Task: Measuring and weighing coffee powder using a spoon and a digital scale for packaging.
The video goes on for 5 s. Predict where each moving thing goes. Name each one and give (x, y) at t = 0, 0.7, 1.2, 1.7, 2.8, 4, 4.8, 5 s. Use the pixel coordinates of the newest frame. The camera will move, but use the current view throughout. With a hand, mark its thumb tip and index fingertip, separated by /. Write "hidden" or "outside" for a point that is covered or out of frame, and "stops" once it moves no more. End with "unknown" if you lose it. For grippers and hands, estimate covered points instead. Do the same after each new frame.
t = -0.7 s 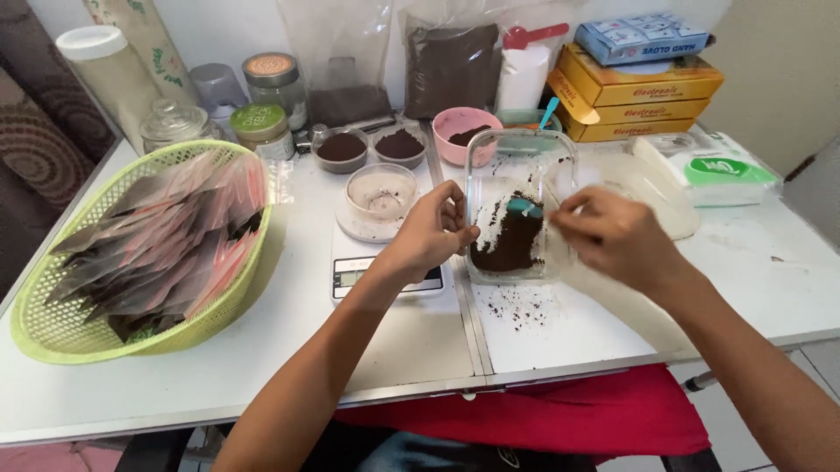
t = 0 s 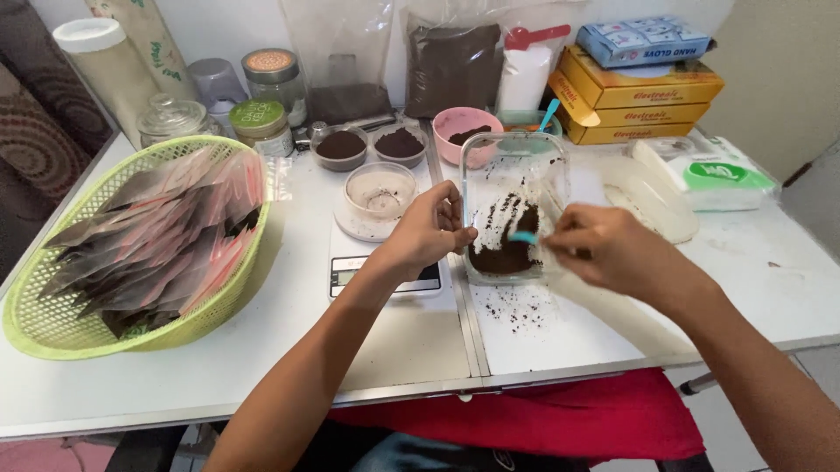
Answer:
clear rectangular glass container: (514, 207) (515, 205) (515, 206) (510, 207) (497, 220) (492, 234) (498, 221) (503, 211)
small teal plastic spoon: (543, 240) (555, 233) (553, 235) (526, 232) (542, 229) (423, 168) (515, 230) (510, 242)
left hand: (474, 234)/(464, 219) (475, 233)/(463, 220) (473, 234)/(463, 220) (474, 234)/(463, 222) (471, 232)/(455, 227) (461, 270)/(448, 281) (457, 222)/(449, 219) (452, 214)/(448, 206)
right hand: (555, 255)/(545, 251) (543, 232)/(544, 233) (553, 233)/(553, 245) (515, 236)/(516, 227) (540, 226)/(542, 220) (425, 168)/(424, 160) (526, 237)/(516, 228) (528, 252)/(518, 240)

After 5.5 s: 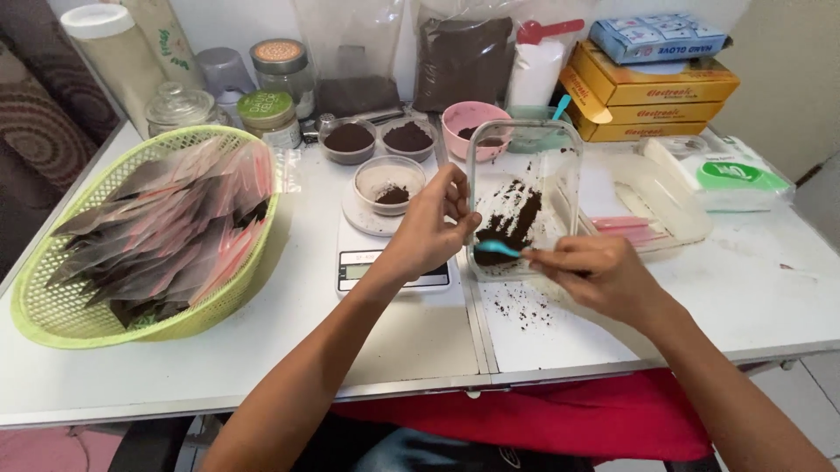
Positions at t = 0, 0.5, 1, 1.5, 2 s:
small teal plastic spoon: (517, 253) (532, 219) (531, 251) (561, 212) (571, 207)
right hand: (536, 265)/(525, 257) (552, 238)/(538, 228) (554, 261)/(542, 253) (585, 239)/(578, 220) (583, 232)/(581, 222)

